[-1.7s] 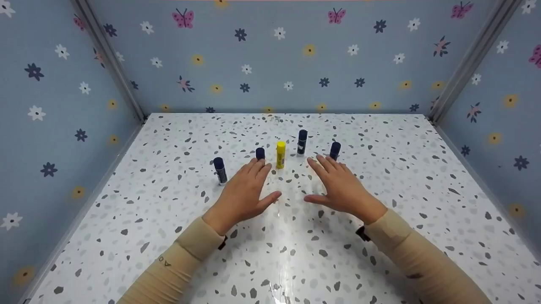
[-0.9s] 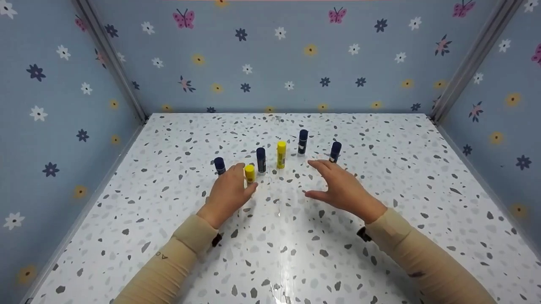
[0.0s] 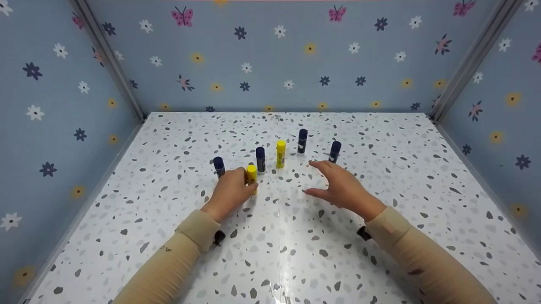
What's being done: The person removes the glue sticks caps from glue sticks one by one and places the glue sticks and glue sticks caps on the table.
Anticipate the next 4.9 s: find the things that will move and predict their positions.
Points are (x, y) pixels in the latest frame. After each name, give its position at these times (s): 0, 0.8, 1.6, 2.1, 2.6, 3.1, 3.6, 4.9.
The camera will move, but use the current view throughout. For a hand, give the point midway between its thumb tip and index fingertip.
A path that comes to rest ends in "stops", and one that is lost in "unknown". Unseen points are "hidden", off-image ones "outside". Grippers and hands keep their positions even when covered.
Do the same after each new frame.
yellow glue stick: (253, 179) (262, 168) (282, 166) (289, 170) (291, 170) (290, 172) (289, 172) (274, 170)
yellow glue stick cap: (252, 169) (271, 161) (292, 163) (300, 169) (302, 171) (299, 173) (297, 174) (316, 172)
left hand: (248, 180) (255, 169) (272, 163) (279, 166) (280, 166) (279, 166) (275, 167) (262, 169)
right hand: (301, 173) (302, 159) (292, 159) (290, 166) (290, 168) (289, 171) (287, 173) (306, 171)

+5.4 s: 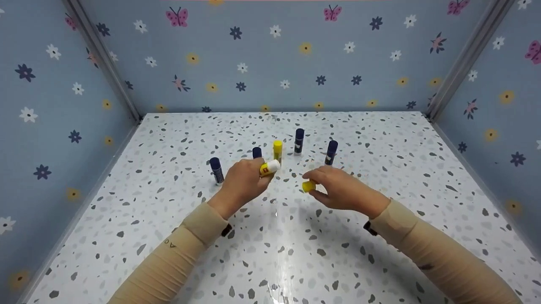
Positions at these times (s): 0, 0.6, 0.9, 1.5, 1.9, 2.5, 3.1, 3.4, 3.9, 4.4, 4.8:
yellow glue stick: (268, 169) (269, 171) (269, 171) (271, 172) (274, 175) (277, 197) (278, 213) (278, 216) stops
yellow glue stick cap: (309, 186) (306, 213) (308, 222) (310, 227) stops
left hand: (262, 171) (272, 175) (270, 172) (269, 174) (272, 177) (275, 197) (276, 213) (275, 216) (274, 217) (272, 217) (266, 213)
right hand: (300, 183) (299, 211) (302, 218) (304, 226) (304, 227) (304, 228) (304, 227) (305, 227) (304, 227) (304, 227) (301, 223)

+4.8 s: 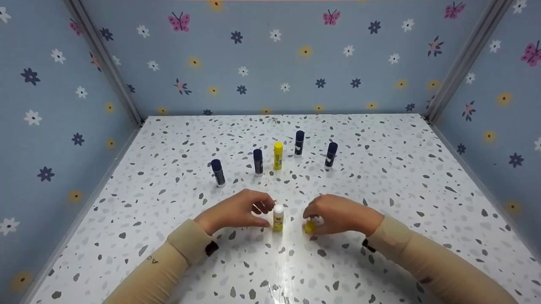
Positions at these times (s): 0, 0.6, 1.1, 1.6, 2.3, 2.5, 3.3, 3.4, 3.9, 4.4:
navy glue stick: (219, 175) (219, 175) (219, 175) (219, 175) (218, 172) (218, 172) (224, 159) (227, 158) (247, 157) (266, 159)
navy glue stick cap: (216, 165) (216, 165) (216, 165) (216, 165) (215, 164) (216, 164) (226, 150) (230, 149) (254, 152) (276, 157)
left hand: (267, 214) (250, 188) (227, 164) (215, 160) (215, 172) (216, 172) (223, 161) (226, 160) (242, 155) (256, 156)
right hand: (302, 224) (300, 203) (298, 190) (299, 187) (300, 186) (301, 186) (302, 175) (302, 173) (301, 164) (296, 158)

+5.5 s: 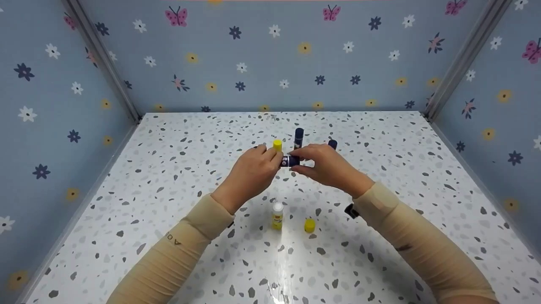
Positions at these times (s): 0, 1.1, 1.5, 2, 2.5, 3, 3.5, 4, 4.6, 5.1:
navy glue stick: (286, 161) (289, 160) (290, 161) (288, 164) (288, 167) (267, 161) (270, 160) (268, 157) (265, 159) (267, 162)
navy glue stick cap: (294, 160) (297, 159) (297, 160) (296, 163) (297, 166) (316, 160) (316, 161) (310, 170) (306, 189) (307, 201)
left hand: (273, 154) (276, 154) (277, 155) (276, 161) (274, 164) (255, 159) (258, 161) (267, 162) (265, 161) (262, 166)
right hand: (284, 160) (286, 159) (286, 160) (286, 162) (289, 165) (306, 160) (305, 160) (301, 167) (299, 187) (299, 197)

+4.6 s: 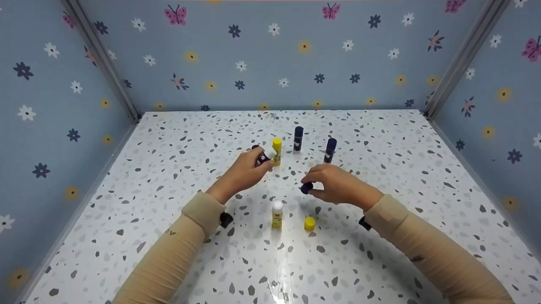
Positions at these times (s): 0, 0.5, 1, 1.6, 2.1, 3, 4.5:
navy glue stick: (265, 158) (266, 160) (267, 167) (272, 174) (273, 183) (275, 190) (275, 192)
navy glue stick cap: (306, 187) (306, 199) stops
left hand: (264, 160) (262, 164) (266, 169) (271, 176) (270, 182) (271, 191) (258, 172)
right hand: (299, 186) (299, 195) (300, 201) (300, 203) (300, 202) (300, 202) (299, 197)

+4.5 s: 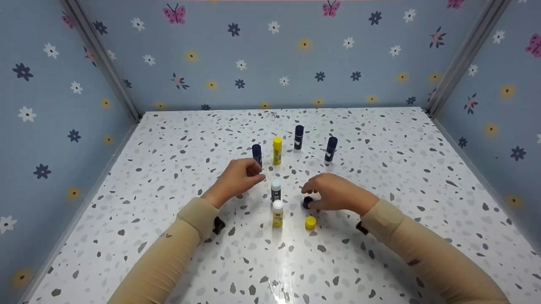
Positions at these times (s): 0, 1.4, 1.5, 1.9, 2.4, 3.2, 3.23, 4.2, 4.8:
navy glue stick: (257, 155) (257, 155) (257, 155) (256, 154) (250, 144) (269, 145) (271, 145) (290, 155) (292, 153)
left hand: (258, 171) (254, 158) (254, 158) (253, 157) (247, 148) (255, 146) (256, 146) (272, 148) (276, 146)
right hand: (299, 196) (297, 180) (297, 179) (298, 173) (299, 166) (297, 150) (296, 150) (287, 150) (288, 151)

